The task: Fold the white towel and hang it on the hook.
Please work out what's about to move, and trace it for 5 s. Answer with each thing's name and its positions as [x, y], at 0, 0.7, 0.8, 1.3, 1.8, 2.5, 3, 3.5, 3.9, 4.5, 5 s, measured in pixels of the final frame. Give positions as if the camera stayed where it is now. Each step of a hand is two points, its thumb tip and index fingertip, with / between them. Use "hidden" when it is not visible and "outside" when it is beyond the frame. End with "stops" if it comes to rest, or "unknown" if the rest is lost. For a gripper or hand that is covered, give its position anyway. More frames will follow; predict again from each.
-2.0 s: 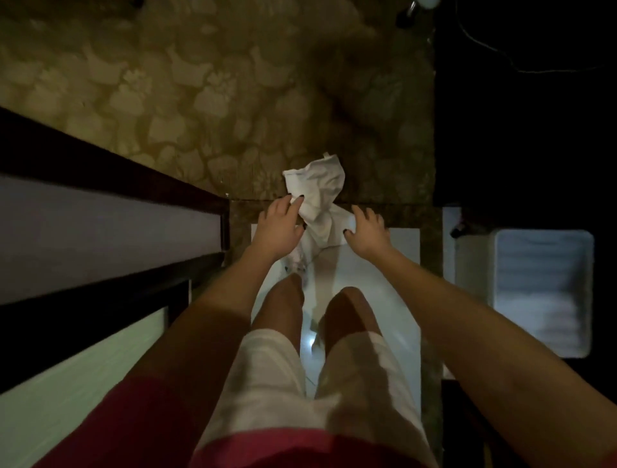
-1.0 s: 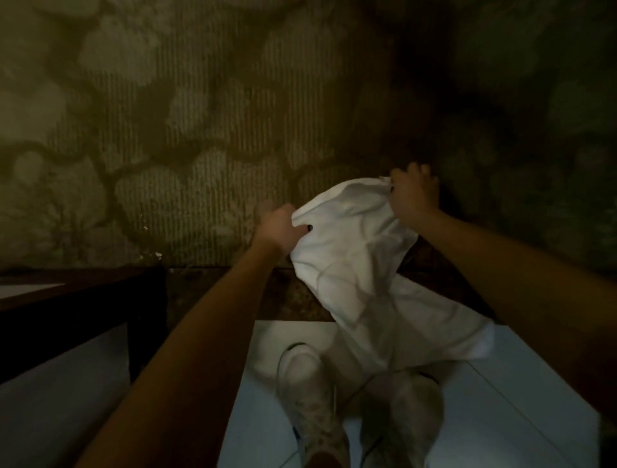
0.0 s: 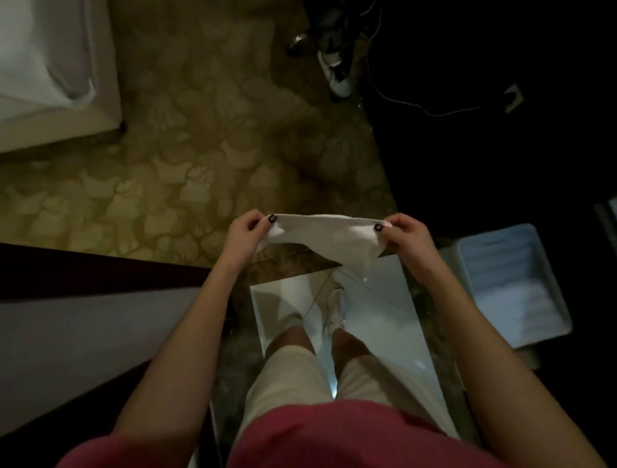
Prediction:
smooth white towel: [333, 237] [444, 421] outside outside outside outside outside outside outside outside outside
left hand: [272, 219]/[271, 231] [495, 439]/[496, 444] outside outside outside unknown
right hand: [374, 230]/[376, 231] [518, 456]/outside outside outside outside unknown

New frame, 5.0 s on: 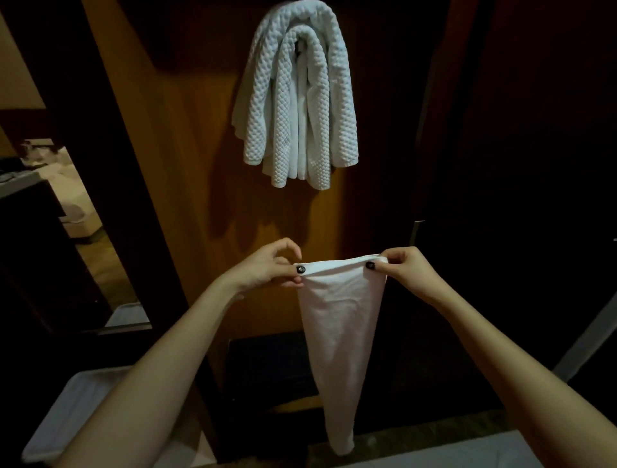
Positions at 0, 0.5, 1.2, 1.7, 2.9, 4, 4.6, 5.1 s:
smooth white towel: [340, 338] [360, 344] [343, 344] [347, 341] [323, 330] [361, 311] [344, 312] [344, 297]
left hand: [303, 273]/[301, 262] [322, 259]/[318, 259] [305, 256]/[304, 249] [305, 258]/[309, 256] [335, 254]/[318, 250] [355, 267]/[368, 255] [321, 206]/[325, 179] [314, 207]/[319, 182]
right hand: [368, 262]/[375, 274] [387, 250]/[402, 256] [378, 246]/[380, 241] [372, 251]/[380, 255] [349, 246]/[350, 245] [370, 198]/[377, 194] [351, 260]/[357, 228] [357, 259]/[360, 254]

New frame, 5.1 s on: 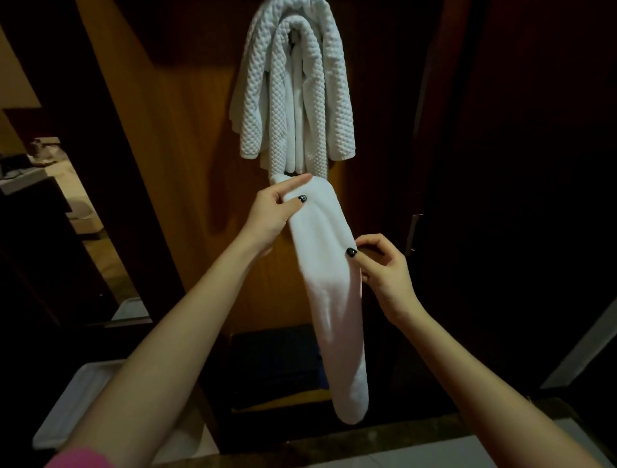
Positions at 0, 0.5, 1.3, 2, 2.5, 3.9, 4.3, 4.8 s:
smooth white towel: [334, 290] [326, 296] [350, 264] [361, 129] [338, 9] outside outside outside
left hand: [304, 199]/[309, 174] [301, 193]/[305, 169] [283, 186]/[276, 159] [253, 119]/[246, 99] [213, 14]/outside [215, 57]/[220, 58] [215, 89]/[226, 94] [231, 104]/[240, 106]
right hand: [346, 251]/[349, 246] [330, 279]/[325, 271] [367, 266]/[359, 271] [359, 110]/[364, 123] outside outside [329, 18]/[325, 30] [343, 22]/[337, 22]

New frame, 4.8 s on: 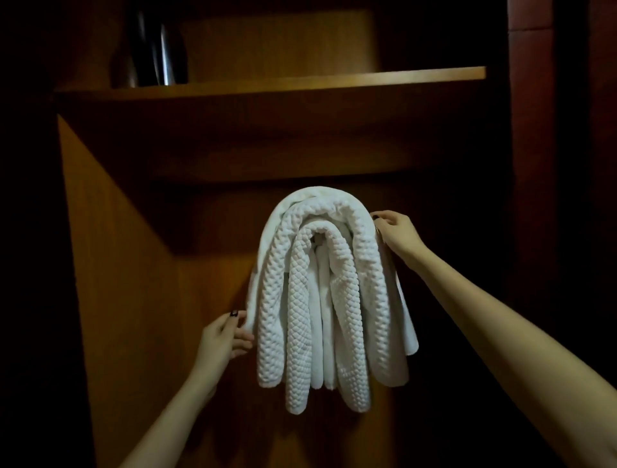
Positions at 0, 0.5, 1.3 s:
left hand: [235, 314]/[248, 314] [283, 201]/[282, 189] [298, 190]/[309, 193]
right hand: [375, 218]/[368, 216] [341, 196]/[339, 195] [345, 191]/[340, 217]

